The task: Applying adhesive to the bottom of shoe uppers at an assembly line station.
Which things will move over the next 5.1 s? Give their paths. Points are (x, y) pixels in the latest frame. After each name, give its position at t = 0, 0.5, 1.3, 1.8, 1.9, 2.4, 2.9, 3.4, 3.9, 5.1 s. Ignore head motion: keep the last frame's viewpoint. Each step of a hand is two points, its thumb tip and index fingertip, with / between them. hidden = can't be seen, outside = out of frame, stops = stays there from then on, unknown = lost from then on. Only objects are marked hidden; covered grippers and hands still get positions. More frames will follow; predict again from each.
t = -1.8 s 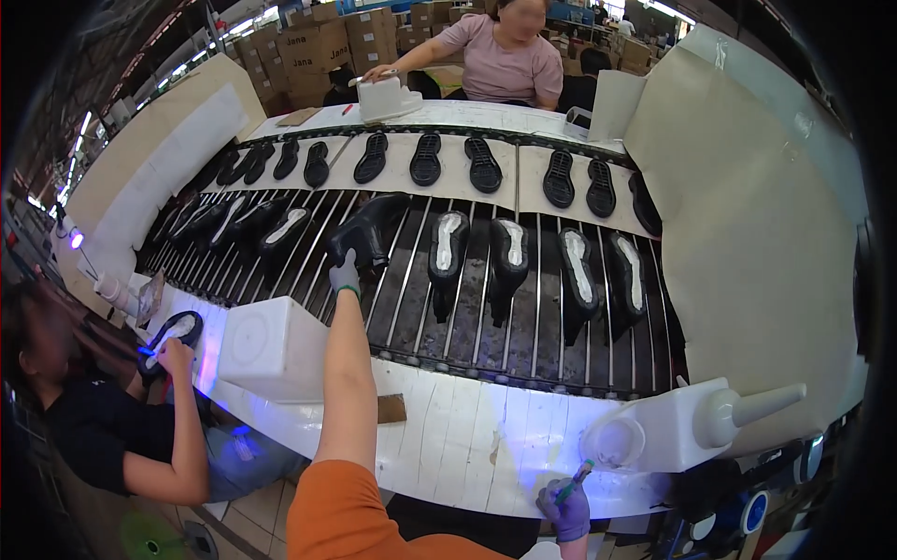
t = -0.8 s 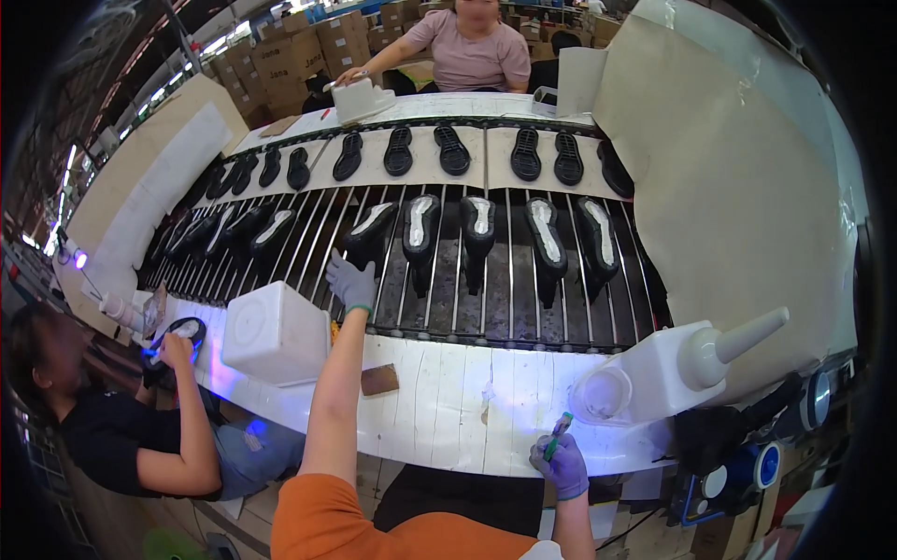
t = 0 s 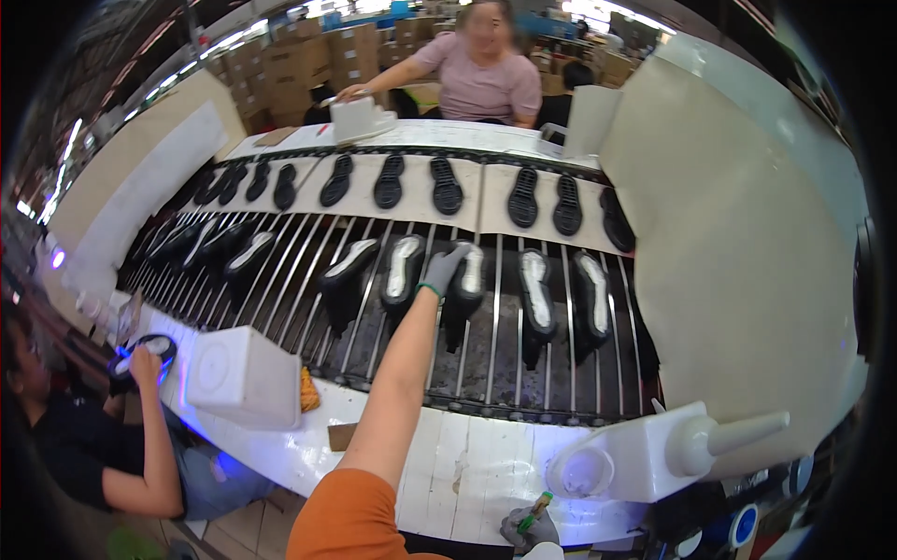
black boot upper with white bottom: (465, 286) (483, 329) (399, 464) (425, 528) (430, 529) (431, 512) (465, 523) (467, 532) stops
green toothbrush: (534, 514) (553, 495) (579, 486) (586, 473) (584, 472) (589, 479) (477, 550) (489, 547) (525, 483) (484, 552)
left hand: (467, 248)/(466, 252) (493, 285)/(483, 295) (443, 498)/(436, 457) (412, 515)/(449, 512) (406, 499)/(444, 508) (463, 530)/(443, 490) (471, 529)/(444, 496) (480, 541)/(446, 528) stops
right hand: (525, 518)/(511, 525) (538, 507)/(530, 504) (577, 515)/(581, 503) (590, 492)/(601, 488) (591, 491)/(601, 488) (593, 493)/(582, 485) outside/(501, 551) outside/(508, 549) (537, 511)/(542, 497) outside/(505, 554)

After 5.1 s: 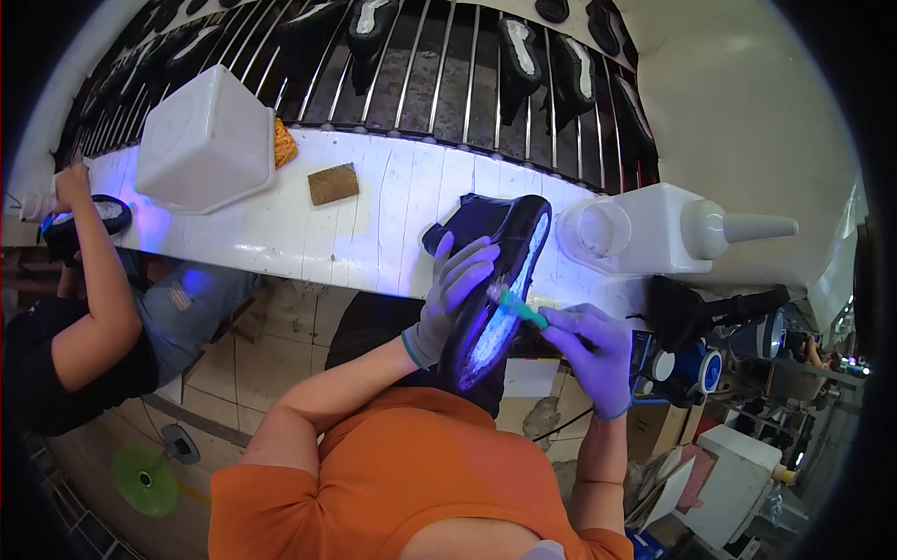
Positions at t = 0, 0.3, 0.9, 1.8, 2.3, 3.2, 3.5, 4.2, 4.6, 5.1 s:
black boot upper with white bottom: (492, 284) (488, 283) (491, 285) (496, 283) (496, 290) (507, 242) (460, 197) (432, 231) (502, 269) (514, 280)
green toothbrush: (520, 307) (532, 285) (546, 263) (538, 275) (531, 312) (527, 289) (619, 251) (601, 252) (615, 221) (568, 287)
left hand: (506, 302)/(487, 266) (510, 303)/(487, 253) (512, 306)/(490, 256) (515, 291)/(509, 228) (497, 358)/(533, 260) (473, 291)/(501, 259) (441, 225)/(459, 183) (400, 180)/(441, 184) (487, 218)/(505, 225) (513, 243)/(523, 217)
right hand: (547, 332)/(546, 309) (553, 317)/(554, 296) (563, 306)/(564, 286) (556, 320)/(558, 295) (569, 334)/(577, 299) (605, 291)/(605, 262) (629, 276)/(633, 267) (609, 274)/(594, 259) (635, 259)/(626, 237) (601, 321)/(597, 292)

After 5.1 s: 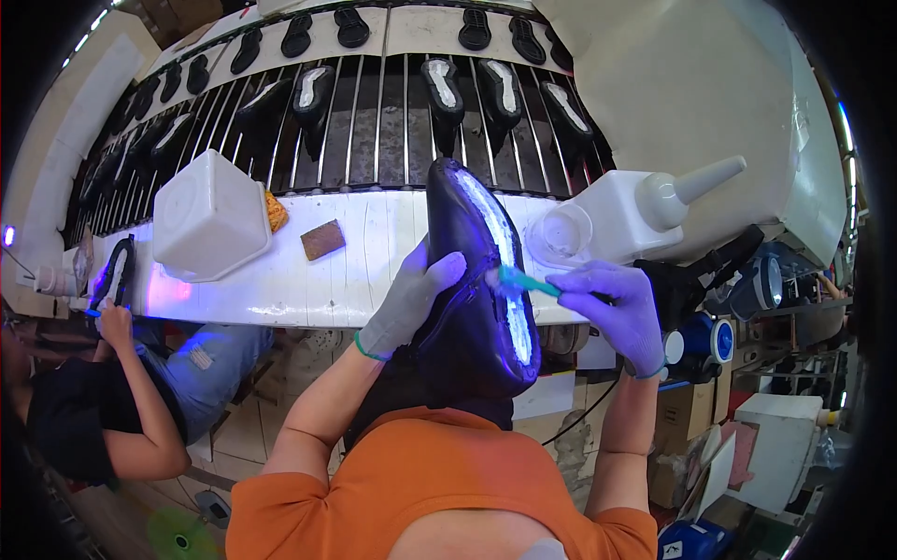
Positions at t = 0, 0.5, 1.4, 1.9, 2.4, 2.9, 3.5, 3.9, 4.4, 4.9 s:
black boot upper with white bottom: (476, 287) (479, 306) (473, 312) (465, 304) (461, 299) (461, 302) (464, 347) (457, 360) (455, 365) (459, 347)
green toothbrush: (527, 283) (515, 224) (520, 242) (523, 354) (528, 367) (524, 346) (523, 338) (513, 320) (534, 346) (513, 299)
left hand: (462, 253)/(477, 234) (487, 310)/(474, 234) (481, 311)/(482, 243) (465, 287)/(468, 245) (457, 258)/(460, 233) (456, 250)/(474, 249) (486, 290)/(509, 300) (527, 363)/(531, 357) (500, 363)/(501, 365) (527, 337)/(517, 346)
right hand: (564, 306)/(554, 282) (551, 252)/(544, 231) (564, 254)/(547, 232) (562, 339)/(544, 318) (569, 355)/(553, 337) (564, 340)/(547, 318) (555, 332)/(537, 312) (546, 315)/(528, 293) (562, 330)/(540, 314) (555, 307)/(538, 285)

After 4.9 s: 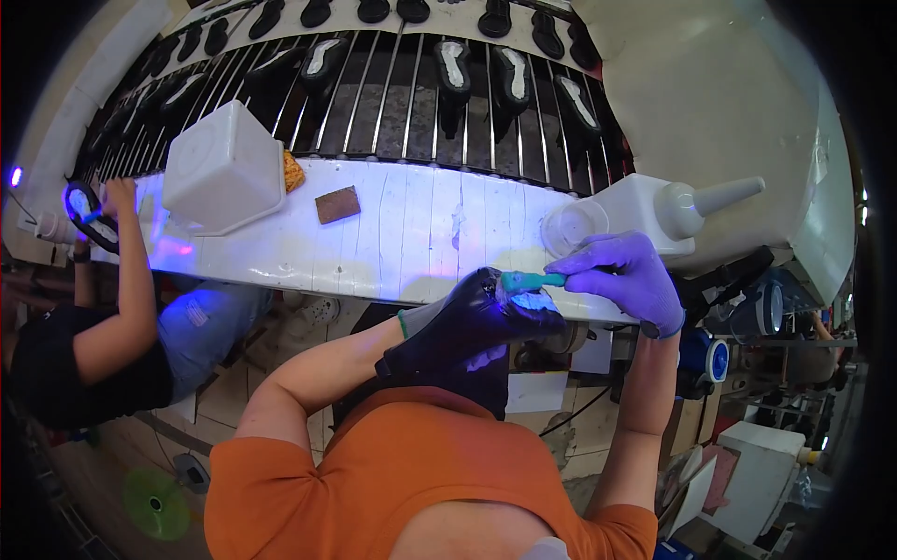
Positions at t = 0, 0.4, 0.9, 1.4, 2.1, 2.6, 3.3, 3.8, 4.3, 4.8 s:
black boot upper with white bottom: (469, 323) (473, 320) (482, 321) (476, 320) (473, 331) (478, 338) (473, 339) (419, 240) (420, 229) (369, 167)
green toothbrush: (530, 281) (551, 294) (541, 287) (552, 310) (549, 310) (555, 312) (565, 328) (558, 253) (539, 261) (533, 259)
left hand: (540, 320)/(528, 329) (543, 318)/(545, 310) (492, 252)/(512, 265) (494, 255)/(511, 274) (494, 265)/(512, 284) (536, 345)/(543, 335) (540, 363)/(538, 375) (415, 187)/(414, 191) (419, 303)/(402, 218) (356, 211)/(370, 176)
right hand: (570, 294)/(556, 270) (586, 302)/(574, 275) (580, 295)/(568, 272) (591, 306)/(577, 285) (587, 304)/(574, 283) (587, 310)/(573, 286) (590, 309)/(573, 293) (535, 283)/(527, 274) (532, 278)/(519, 271) (529, 275)/(515, 268)

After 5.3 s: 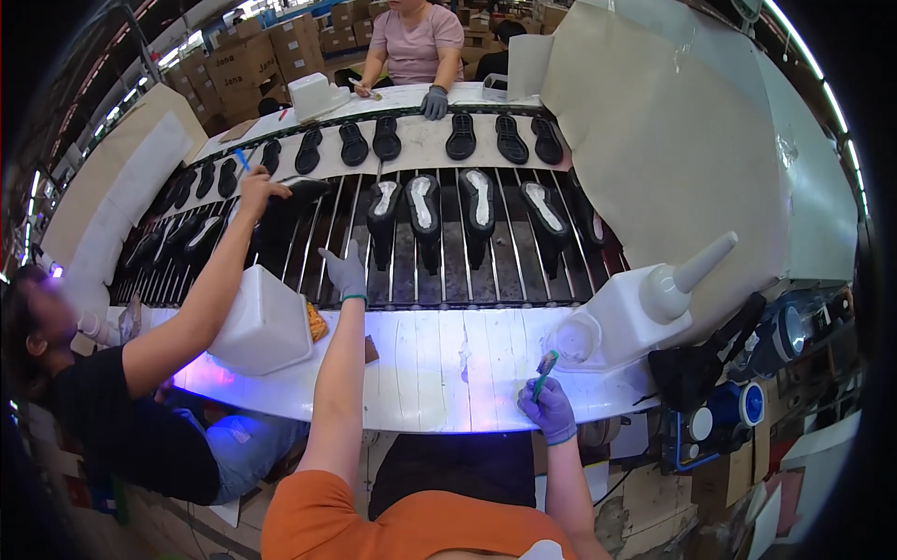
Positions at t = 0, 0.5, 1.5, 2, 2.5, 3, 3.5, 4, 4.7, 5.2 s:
black boot upper with white bottom: (478, 210) (478, 210) (485, 225) (399, 232) (428, 406) (437, 409) (468, 416) (477, 414) stops
green toothbrush: (542, 375) (543, 385) (542, 394) (570, 361) (585, 353) (594, 355) (504, 397) (501, 408) (517, 350) (514, 345)
left hand: (353, 239)/(316, 249) (436, 213)/(433, 200) (475, 196)/(483, 201) (401, 300)/(394, 266) (456, 410)/(444, 379) (481, 421)/(463, 380) (495, 417)/(448, 378) (504, 422)/(451, 400) (494, 418)/(465, 404) (500, 420)/(459, 404)
right hand: (541, 389)/(528, 384) (542, 396)/(533, 398) (536, 406)/(526, 402) (563, 384)/(556, 375) (595, 371)/(602, 370) (602, 364)/(594, 367) (532, 409)/(526, 392) (522, 423)/(520, 405) (542, 369)/(541, 360) (538, 362)/(538, 357)

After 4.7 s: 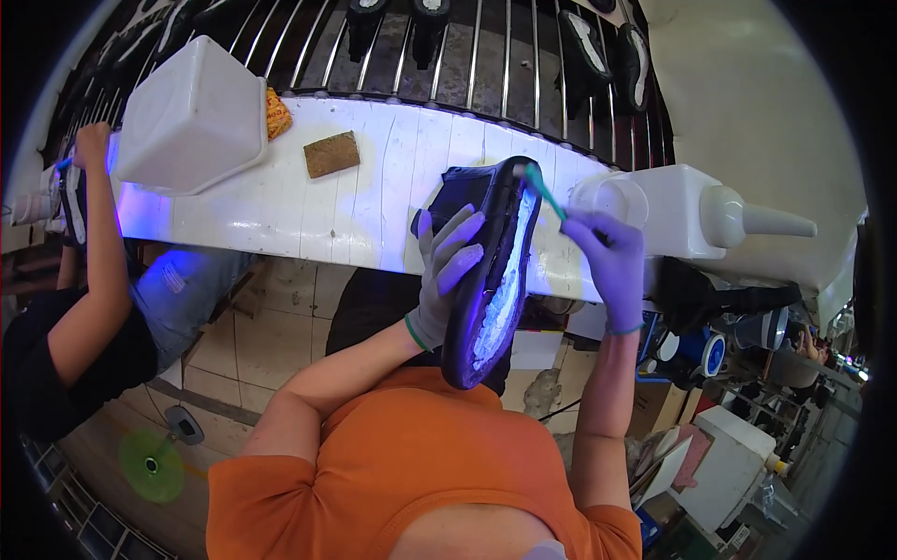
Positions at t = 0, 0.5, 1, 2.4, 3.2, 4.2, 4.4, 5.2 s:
black boot upper with white bottom: (486, 266) (484, 267) (482, 267) (514, 246) (462, 179) (500, 266) (505, 269) (529, 285)
green toothbrush: (544, 192) (544, 184) (492, 326) (551, 267) (631, 228) (660, 233) (574, 308) (619, 149)
left hand: (502, 274)/(477, 252) (508, 278)/(470, 251) (507, 280)/(467, 236) (486, 318)/(530, 241) (447, 242)/(465, 171) (484, 204)/(503, 213) (496, 211)/(515, 212) (551, 294)/(543, 211)
right hand: (572, 227)/(570, 214) (571, 217)/(567, 209) (537, 341)/(533, 314) (601, 299)/(613, 262) (637, 251)/(639, 241) (663, 263)/(656, 241) (613, 325)/(616, 295) (646, 209)/(648, 182)

